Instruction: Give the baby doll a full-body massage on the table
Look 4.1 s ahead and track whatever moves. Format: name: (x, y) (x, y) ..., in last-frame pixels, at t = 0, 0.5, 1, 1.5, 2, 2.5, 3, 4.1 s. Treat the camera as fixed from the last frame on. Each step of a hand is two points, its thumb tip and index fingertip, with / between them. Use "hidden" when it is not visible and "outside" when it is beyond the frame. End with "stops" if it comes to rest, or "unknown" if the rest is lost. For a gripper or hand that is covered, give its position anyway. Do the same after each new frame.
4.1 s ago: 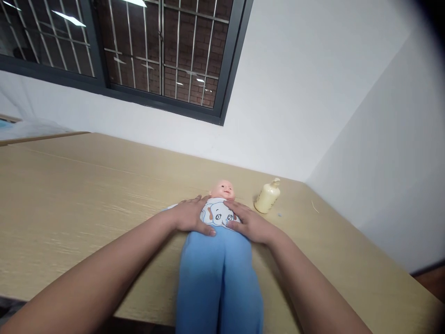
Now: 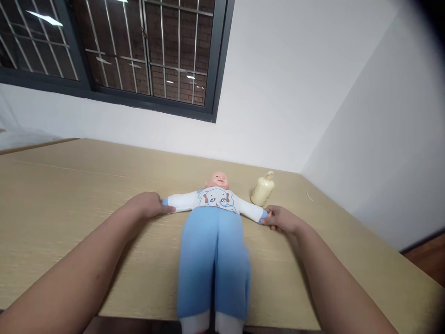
left hand: (175, 210)/(158, 211) (169, 203)/(164, 206) (169, 202)/(167, 201) (169, 202)/(170, 198) (167, 205)/(167, 201) (168, 201)/(160, 205) (168, 204)/(166, 201) (169, 205)/(166, 202)
right hand: (261, 221)/(265, 218) (266, 216)/(269, 215) (265, 215)/(268, 215) (266, 215)/(268, 215) (266, 215)/(267, 215) (268, 211)/(270, 214) (268, 216)/(268, 214) (266, 217)/(268, 215)

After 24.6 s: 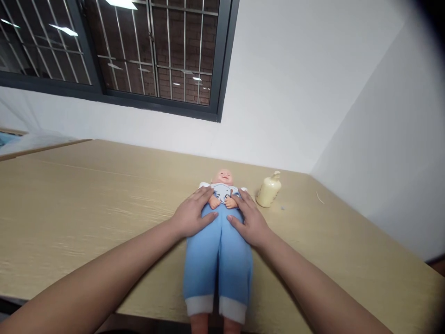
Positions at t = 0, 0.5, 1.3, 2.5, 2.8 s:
left hand: (216, 213)/(214, 189) (183, 186)/(180, 186) (212, 210)/(211, 186) unknown

